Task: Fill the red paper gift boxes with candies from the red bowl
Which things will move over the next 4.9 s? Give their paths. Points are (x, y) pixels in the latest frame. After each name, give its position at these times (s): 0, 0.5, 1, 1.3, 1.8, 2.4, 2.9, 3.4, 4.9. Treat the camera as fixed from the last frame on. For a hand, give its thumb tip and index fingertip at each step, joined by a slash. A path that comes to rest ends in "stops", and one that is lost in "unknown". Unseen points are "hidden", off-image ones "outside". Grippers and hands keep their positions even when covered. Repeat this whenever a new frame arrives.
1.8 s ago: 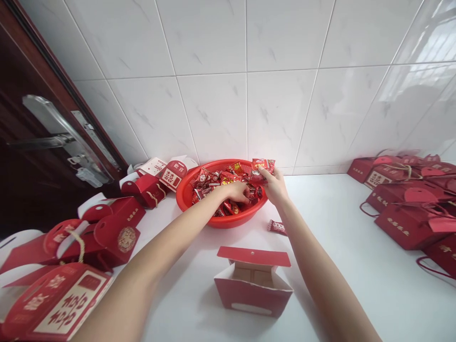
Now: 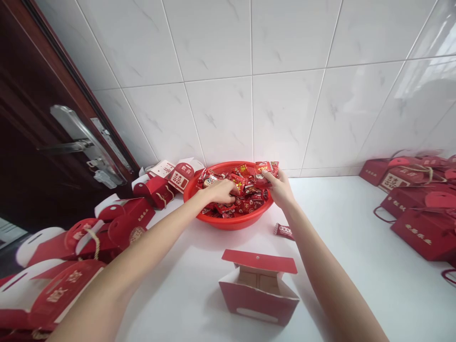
left hand: (230, 199)/(239, 198) (237, 183)/(239, 181) (231, 176)/(239, 174) (231, 178)/(241, 176) (227, 218)/(238, 205) (222, 186)/(229, 176) (227, 218)/(232, 210) (230, 218)/(237, 215) (240, 190)/(246, 179)

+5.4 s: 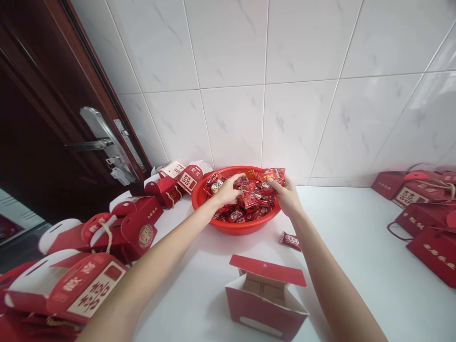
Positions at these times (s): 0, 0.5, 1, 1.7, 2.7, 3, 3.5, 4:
bunch of red candy packets: (274, 176) (274, 175) (273, 176) (273, 176) (268, 176) (268, 177) (267, 178) (261, 181)
left hand: (242, 192)/(247, 174) (248, 188)/(241, 177) (241, 182)/(239, 185) (242, 176)/(241, 178) (240, 185)/(244, 173) (241, 187)/(246, 176) stops
right hand: (267, 177)/(270, 176) (267, 177)/(270, 177) (265, 177)/(268, 177) (265, 178)/(267, 176) (261, 178)/(264, 177) (261, 178)/(264, 177) (259, 179)/(263, 177) (250, 186)/(253, 182)

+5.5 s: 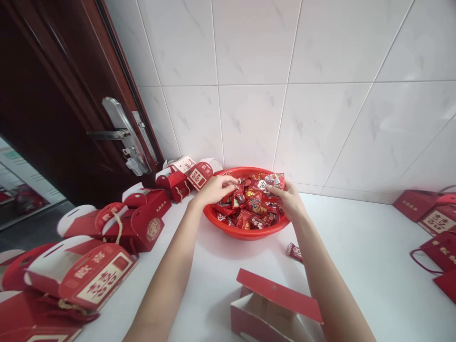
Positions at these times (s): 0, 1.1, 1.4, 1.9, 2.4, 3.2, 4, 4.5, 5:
left hand: (237, 187)/(241, 185) (246, 182)/(246, 188) (246, 177)/(249, 181) (248, 186)/(250, 179) (261, 192)/(260, 195) (258, 185)/(255, 186) (257, 190)/(257, 186) (248, 187)/(245, 186) (230, 217)/(233, 206)

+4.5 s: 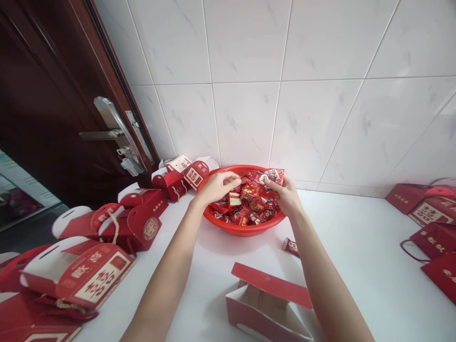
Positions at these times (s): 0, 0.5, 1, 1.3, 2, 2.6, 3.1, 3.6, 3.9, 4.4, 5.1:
left hand: (243, 185)/(240, 184) (226, 215)/(229, 204) (232, 185)/(235, 191) (236, 179)/(222, 192) (260, 183)/(250, 192) (242, 211)/(248, 210) (239, 195)/(250, 188) (235, 202)/(240, 202) (245, 206)/(251, 198) (247, 203)/(255, 198) (248, 205)/(258, 202)

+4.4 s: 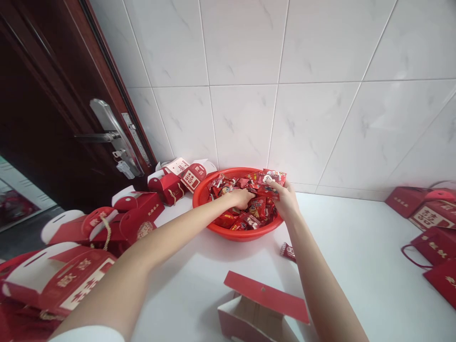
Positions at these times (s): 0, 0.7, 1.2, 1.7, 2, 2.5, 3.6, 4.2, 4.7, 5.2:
left hand: (244, 207)/(253, 202) (245, 208)/(256, 206) (241, 191)/(252, 187) (244, 188)/(247, 184) (245, 188)/(247, 185) (244, 188)/(246, 185) (242, 198)/(246, 197) (233, 182)/(230, 185) (229, 189)/(221, 190) (245, 189)/(245, 192)

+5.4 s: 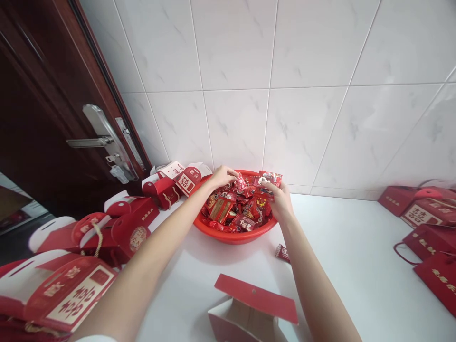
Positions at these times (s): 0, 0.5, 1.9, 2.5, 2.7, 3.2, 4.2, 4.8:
bunch of red candy packets: (269, 180) (266, 180) (265, 179) (259, 183) (257, 183) (252, 185) (273, 258) (289, 270)
open red paper gift box: (250, 315) (250, 315) (250, 315) (250, 315) (250, 315) (250, 315) (249, 332) (265, 323)
left hand: (238, 181)/(240, 181) (242, 178)/(242, 174) (242, 187)/(239, 180) (247, 193)/(244, 186) (248, 194)/(244, 184) (248, 198)/(245, 179) (241, 325)/(242, 315) (242, 318)/(263, 288)
right hand: (260, 181)/(265, 180) (257, 182)/(261, 179) (259, 184)/(261, 180) (249, 190)/(251, 183) (248, 191)/(249, 183) (248, 192)/(248, 184) (264, 313)/(260, 260) (275, 314)/(265, 265)

